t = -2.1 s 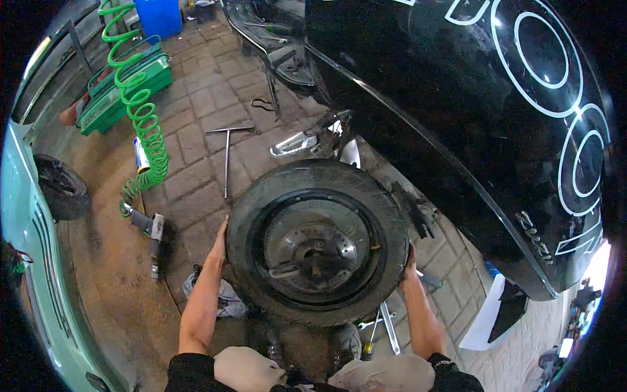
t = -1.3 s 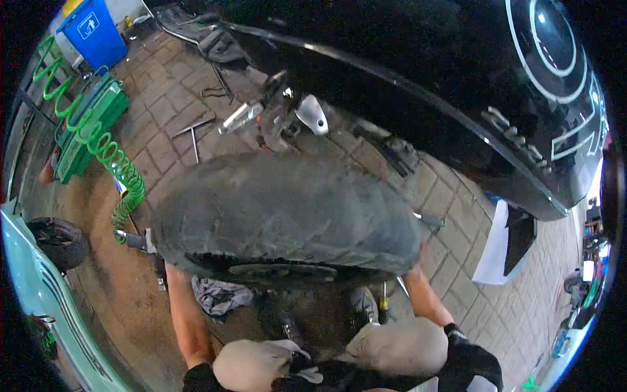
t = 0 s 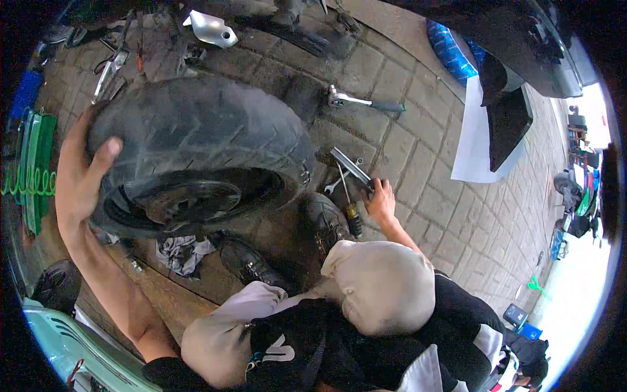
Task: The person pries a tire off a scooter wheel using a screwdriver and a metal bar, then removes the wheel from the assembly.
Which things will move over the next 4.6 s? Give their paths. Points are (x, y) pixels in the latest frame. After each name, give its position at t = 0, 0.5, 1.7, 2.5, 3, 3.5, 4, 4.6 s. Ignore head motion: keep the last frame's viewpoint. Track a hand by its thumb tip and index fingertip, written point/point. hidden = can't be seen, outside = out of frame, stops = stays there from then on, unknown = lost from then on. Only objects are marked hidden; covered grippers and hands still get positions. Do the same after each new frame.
scooter wheel with black tire: (201, 162) (188, 159) (167, 262) (182, 262) (180, 258) (180, 262) (190, 268) (199, 273)
flat metal tire lever: (355, 170) (364, 154) (154, 158) (132, 162) (154, 162) (173, 185) (192, 208) (204, 205)
flat metal tire lever: (353, 171) (360, 155) hidden hidden (22, 151) (47, 156) hidden (41, 170)
left hand: (119, 137)/(100, 104) (124, 166)/(96, 124) (177, 299)/(156, 314) (185, 318)/(199, 295) (180, 327)/(199, 293) (183, 348)/(199, 305) (187, 357)/(208, 309) (195, 352)/(206, 315)
right hand: (367, 192)/(375, 181) (369, 167)/(370, 154) (79, 112)/(101, 91) (67, 69)/(102, 88) (122, 68)/(131, 102) (136, 96)/(147, 120) (79, 102)/(110, 157) (149, 110)/(160, 150)

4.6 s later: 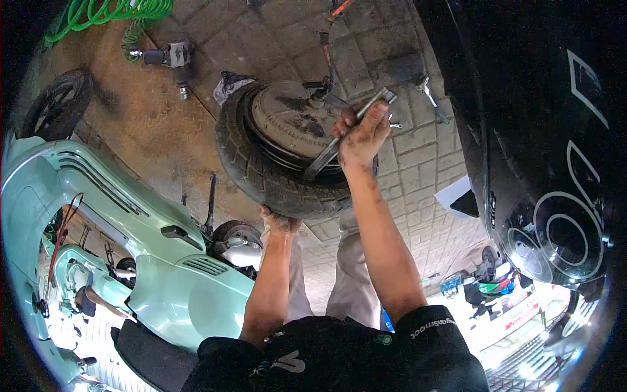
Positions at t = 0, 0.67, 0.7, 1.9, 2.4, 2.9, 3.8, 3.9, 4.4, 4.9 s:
scooter wheel with black tire: (291, 149) (284, 150) (289, 147) (308, 140) (305, 140) (304, 149) (303, 139) (300, 135) (302, 147) (301, 151)
flat metal tire lever: (349, 135) (354, 155) (366, 155) (375, 200) (317, 153) (359, 175) (390, 189) (377, 185) (389, 192) (385, 136)
flat metal tire lever: (349, 135) (354, 155) (366, 155) (375, 200) (317, 156) (359, 177) (390, 189) (377, 185) (389, 192) (385, 136)
left hand: (265, 202)/(279, 177) (238, 206)/(261, 173) (228, 198)/(255, 165) (244, 141)/(268, 128) (232, 141)/(260, 135) (256, 140)/(278, 133) (343, 187)/(329, 168) (326, 186)/(319, 169) (288, 175)/(295, 157) unknown
right hand: (386, 103)/(363, 109) (375, 159)/(369, 134) (402, 159)/(385, 132) (321, 207)/(351, 158) (257, 181)/(285, 146) (307, 198)/(330, 158) (349, 191)/(360, 148) (338, 189)/(350, 146) (341, 191)/(357, 155) (403, 86)/(391, 100)

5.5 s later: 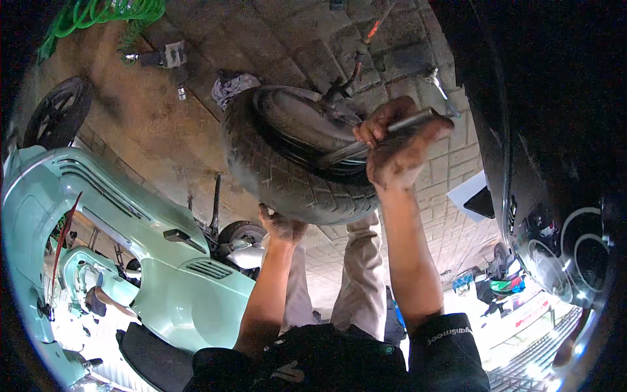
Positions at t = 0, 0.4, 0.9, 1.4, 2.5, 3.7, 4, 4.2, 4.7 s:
flat metal tire lever: (377, 137) (377, 139) (362, 137) (356, 143) (348, 144) (353, 155) (353, 177) (349, 195) (365, 227)
flat metal tire lever: (377, 137) (378, 145) (361, 140) (356, 146) (362, 139) (360, 157) (359, 178) (352, 197) (318, 213)
left hand: (258, 204)/(284, 175) (253, 200)/(280, 172) (252, 208)/(276, 179) (256, 222)/(276, 187) (262, 211)/(285, 185) (262, 216)/(286, 188) (265, 222)/(288, 188) (266, 225)/(289, 190) unknown
right hand: (457, 135)/(387, 114) (444, 125)/(394, 119) (415, 99)/(387, 104) (402, 101)/(372, 108) (365, 100)/(383, 82) (364, 127)/(378, 124) (362, 163)/(381, 154) (364, 198)/(378, 187) (356, 236)/(358, 219)

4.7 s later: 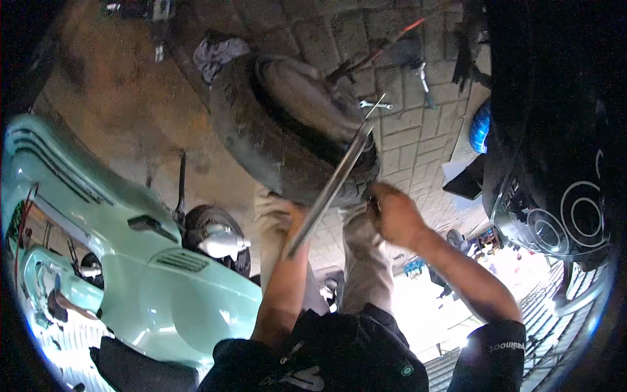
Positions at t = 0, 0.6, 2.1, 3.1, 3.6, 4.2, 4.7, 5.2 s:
scooter wheel with black tire: (292, 131) (295, 125) (296, 122) (296, 124) (296, 122) (296, 119) (291, 119) (299, 121)
flat metal tire lever: (376, 204) (385, 114) (437, 91) (365, 102) (351, 90) (365, 81) (362, 100) (365, 130)
flat metal tire lever: (330, 189) outside hidden hidden hidden hidden hidden hidden
right hand: (367, 213)/(368, 195) (371, 114)/(381, 103) (459, 83)/(457, 61) (387, 79)/(374, 78) (369, 59)/(354, 66) (386, 50)/(367, 58) (381, 74)/(366, 83) (382, 128)/(386, 115)

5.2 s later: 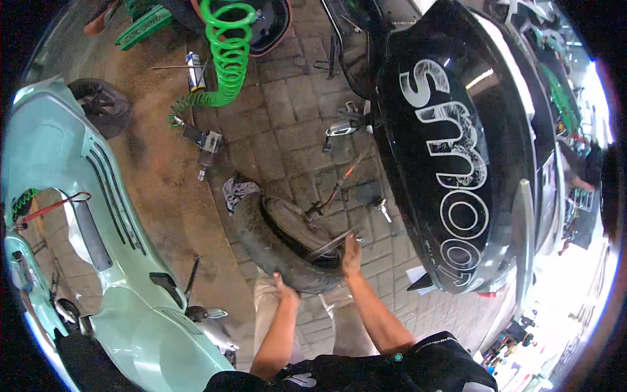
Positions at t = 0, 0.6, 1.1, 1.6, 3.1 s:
scooter wheel with black tire: (290, 243) (295, 239) (293, 238) (292, 243) (311, 234)
flat metal tire lever: (331, 245) (342, 256) (326, 287) (346, 284) (331, 264)
left hand: (275, 270)/(286, 264) (289, 265)/(297, 257) (287, 266)/(300, 255) (281, 275)/(293, 265) (305, 251)/(324, 261)
right hand: (341, 242)/(346, 235) (337, 259)/(338, 257) (325, 303)/(325, 283) (334, 295)/(332, 292) (322, 282)/(333, 266)

